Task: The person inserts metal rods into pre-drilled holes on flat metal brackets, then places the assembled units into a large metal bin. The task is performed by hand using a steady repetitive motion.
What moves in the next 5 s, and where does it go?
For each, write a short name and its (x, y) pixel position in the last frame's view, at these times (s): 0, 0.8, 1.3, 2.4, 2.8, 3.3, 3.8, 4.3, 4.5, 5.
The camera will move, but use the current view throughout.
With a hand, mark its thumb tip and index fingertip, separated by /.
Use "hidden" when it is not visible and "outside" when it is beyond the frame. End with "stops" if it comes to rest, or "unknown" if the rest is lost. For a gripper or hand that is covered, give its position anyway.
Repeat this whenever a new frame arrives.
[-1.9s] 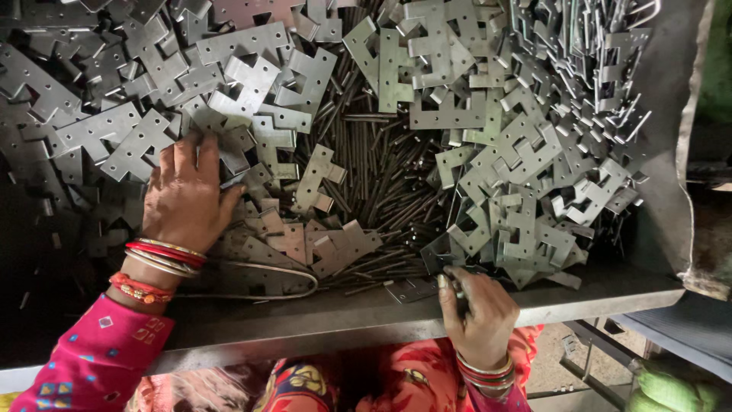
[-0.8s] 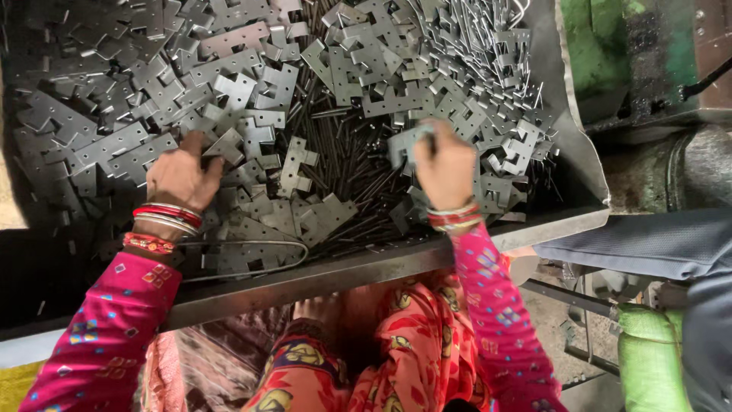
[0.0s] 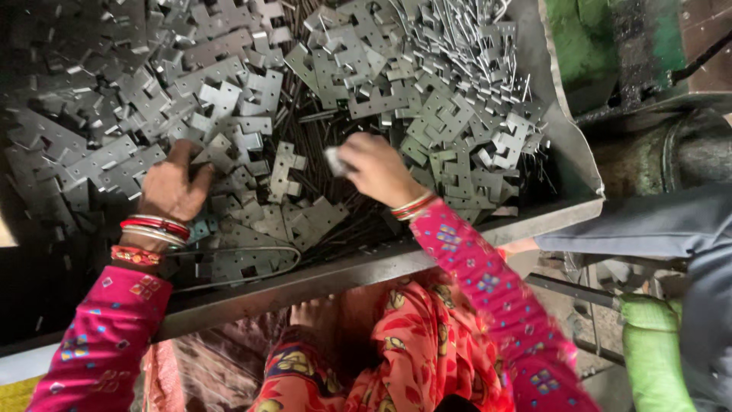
notched metal hinge plate: (337, 160) (213, 140) hidden hidden hidden hidden hidden hidden hidden hidden
notched metal hinge plate: (215, 153) (211, 170) hidden hidden hidden hidden hidden hidden hidden hidden
notched metal hinge plate: hidden hidden hidden (230, 143) (204, 117) (272, 141) (257, 141) hidden hidden hidden
notched metal hinge plate: hidden hidden (341, 111) (304, 127) (428, 93) (282, 124) (251, 135) hidden hidden hidden
left hand: (210, 166)/(198, 150) (195, 175)/(191, 143) outside (205, 115)/(198, 115) (189, 103)/(201, 108) (277, 160)/(268, 133) (245, 165)/(238, 130) outside outside (274, 162)/(265, 141)
right hand: (349, 173)/(345, 158) (311, 149)/(320, 123) (347, 126)/(346, 107) (319, 137)/(321, 127) (412, 87)/(407, 84) (294, 143)/(304, 124) (329, 106)/(341, 91) (320, 107)/(332, 91) (314, 108)/(331, 93) (308, 111)/(322, 101)

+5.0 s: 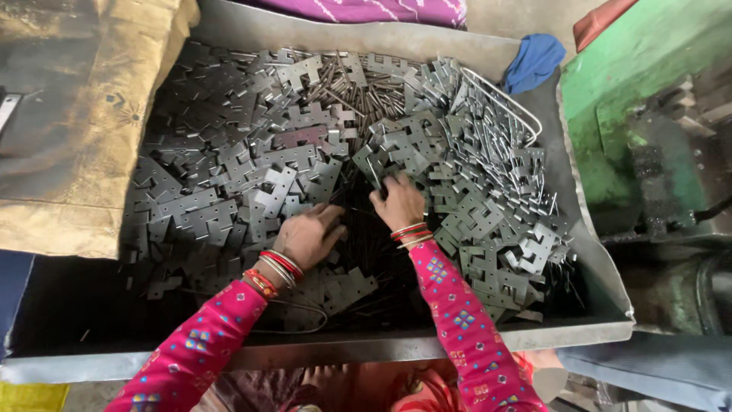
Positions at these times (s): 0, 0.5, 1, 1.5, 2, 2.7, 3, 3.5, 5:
notched metal hinge plate: hidden (298, 197) (319, 208) (320, 183) (300, 180) (326, 197) (331, 202) (311, 179) hidden
notched metal hinge plate: (369, 164) (369, 161) (393, 145) (420, 161) (434, 175) (329, 187) (331, 194) (305, 167) hidden
notched metal hinge plate: hidden hidden hidden hidden hidden hidden hidden (390, 184) (437, 165)
left hand: (340, 226)/(336, 208) (310, 201)/(307, 204) (322, 206)/(311, 205) (308, 188)/(307, 176) (292, 184)/(290, 175) (318, 206)/(317, 186) (321, 211)/(322, 189) (295, 187)/(297, 167) (272, 178)/(261, 158)
right hand: (372, 191)/(385, 186) (357, 174)/(371, 171) (416, 143)/(393, 145) (412, 173)/(402, 163) (435, 161)/(430, 157) (400, 188)/(406, 163) (415, 159)/(419, 153) (377, 194)/(385, 192) (415, 169)/(413, 170)

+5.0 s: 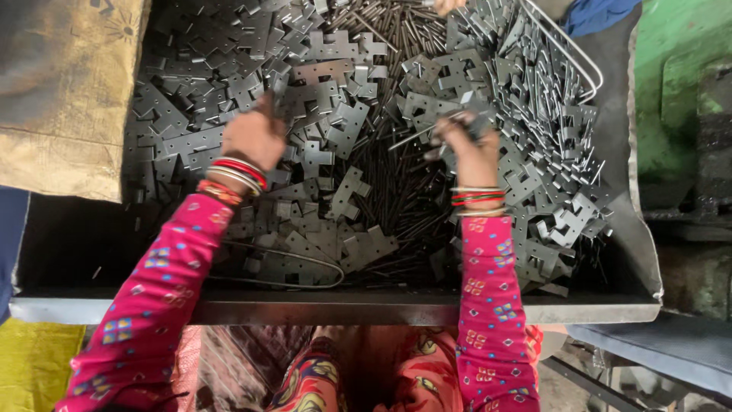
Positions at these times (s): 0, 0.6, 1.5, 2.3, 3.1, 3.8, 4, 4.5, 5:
notched metal hinge plate: (278, 94) (334, 153) hidden hidden hidden hidden hidden hidden hidden
notched metal hinge plate: (474, 121) (347, 137) hidden hidden hidden hidden hidden hidden hidden
notched metal hinge plate: (348, 192) (348, 192) (348, 192) hidden (285, 101) (341, 148) (328, 133) hidden hidden
notched metal hinge plate: hidden hidden hidden (452, 117) (496, 104) (348, 135) (335, 114) hidden hidden
left hand: (279, 123)/(266, 98) (339, 169)/(332, 135) (99, 82)/(88, 27) (353, 191)/(347, 182) (290, 100)/(297, 100) (333, 154)/(339, 137) (310, 143)/(317, 115) outside (330, 213)/(331, 199)
right hand: (447, 125)/(444, 125) (360, 147)/(355, 141) (486, 101)/(485, 99) (428, 116)/(435, 115) (468, 103)/(467, 104) (410, 140)/(425, 127) (412, 145)/(423, 132) (407, 140)/(424, 128) (414, 134)/(426, 127)

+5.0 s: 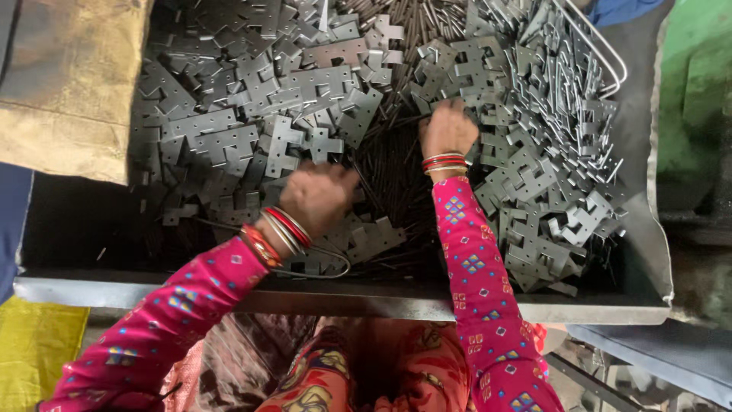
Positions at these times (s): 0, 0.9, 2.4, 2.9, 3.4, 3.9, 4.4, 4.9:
notched metal hinge plate: hidden (381, 178) (319, 129) (341, 137) (339, 144) (351, 154) (354, 155) (344, 143)
notched metal hinge plate: hidden hidden (400, 121) (452, 127) (343, 124) (353, 134) (358, 138) (349, 129)
notched metal hinge plate: hidden hidden hidden hidden hidden hidden (431, 120) (449, 116)
left hand: (339, 196)/(341, 181) (364, 193)/(357, 180) (309, 135)/(314, 115) (335, 143)/(338, 123) (324, 154)/(332, 140) (339, 161)/(347, 144) (344, 165)/(344, 152) (336, 158)/(339, 143)
right hand: (430, 119)/(442, 113) (589, 95)/(546, 92) (408, 135)/(406, 116) (437, 117)/(427, 111) (412, 132)/(432, 123) (395, 136)/(414, 133) (475, 106)/(473, 91) (453, 128)/(446, 114)

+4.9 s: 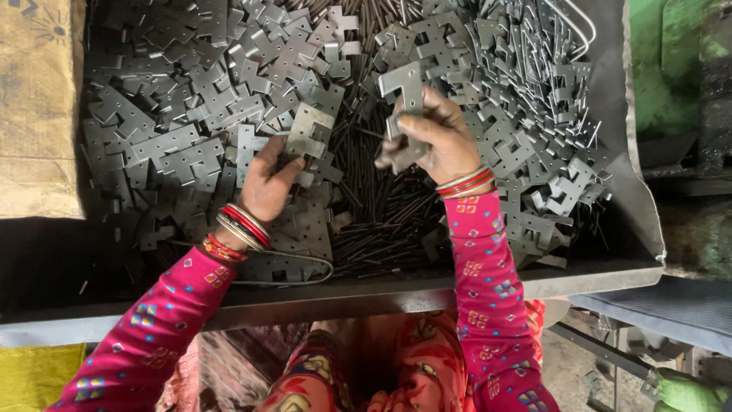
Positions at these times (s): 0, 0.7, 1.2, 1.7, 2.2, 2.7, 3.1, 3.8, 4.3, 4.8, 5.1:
notched metal hinge plate: (307, 147) (307, 144) (314, 151) (303, 140) (293, 131) hidden hidden hidden hidden hidden hidden
notched metal hinge plate: (309, 132) (306, 132) (316, 142) (304, 129) (292, 120) hidden hidden hidden hidden hidden hidden
thin metal rod: hidden (386, 132) (394, 118) (364, 138) (335, 157) (338, 159) (340, 159) (351, 163) hidden hidden hidden
notched metal hinge plate: hidden hidden hidden hidden hidden (317, 179) (319, 178) (359, 143) (352, 138) (356, 133) (356, 133)
left hand: (300, 163)/(301, 147) (299, 163)/(293, 142) (303, 171)/(302, 143) (291, 158)/(287, 132) (281, 151)/(273, 124) outside (44, 95)/(19, 99) (214, 118)/(282, 150) (299, 191)/(301, 153) (304, 196)/(336, 167) (314, 191)/(332, 165)
right hand: (408, 118)/(399, 104) (385, 142)/(394, 128) (384, 133)/(392, 123) (455, 80)/(444, 84) (330, 176)/(344, 161) (331, 182)/(345, 166) (330, 180)/(344, 165) (338, 137)/(332, 143) (336, 147)/(332, 149) (337, 144)/(337, 147) (339, 144)/(337, 145)

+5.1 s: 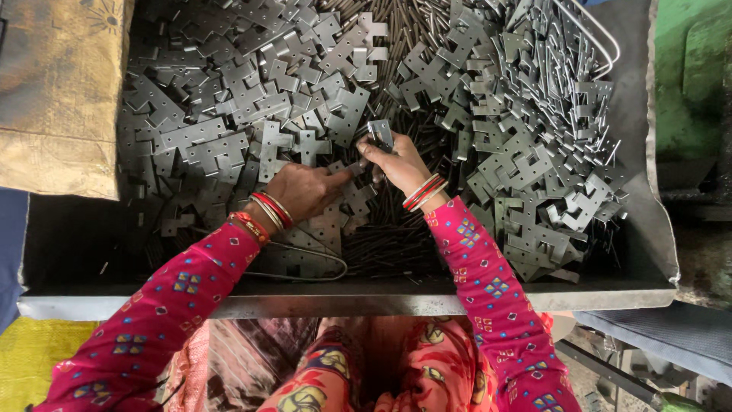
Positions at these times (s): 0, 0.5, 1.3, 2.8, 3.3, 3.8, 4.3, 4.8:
notched metal hinge plate: (380, 137) (378, 140) (419, 133) hidden hidden hidden hidden hidden
notched metal hinge plate: hidden hidden hidden hidden hidden (368, 154) (358, 183) (366, 169)
notched metal hinge plate: hidden hidden hidden (255, 159) (255, 159) (291, 133) (315, 140) (284, 128)
left hand: (334, 192)/(354, 167) (329, 197)/(349, 183) (284, 136)/(281, 102) (33, 79)/(6, 48) (184, 105)/(147, 82) (310, 161)/(294, 119) (298, 148)/(297, 132) (268, 112)/(272, 111)
right hand: (363, 147)/(360, 148) (361, 150)/(364, 153) (398, 129)/(394, 120) (472, 108)/(475, 103) (507, 93)/(511, 71) (372, 170)/(377, 160) (371, 193)/(377, 186) (365, 182)/(382, 179)

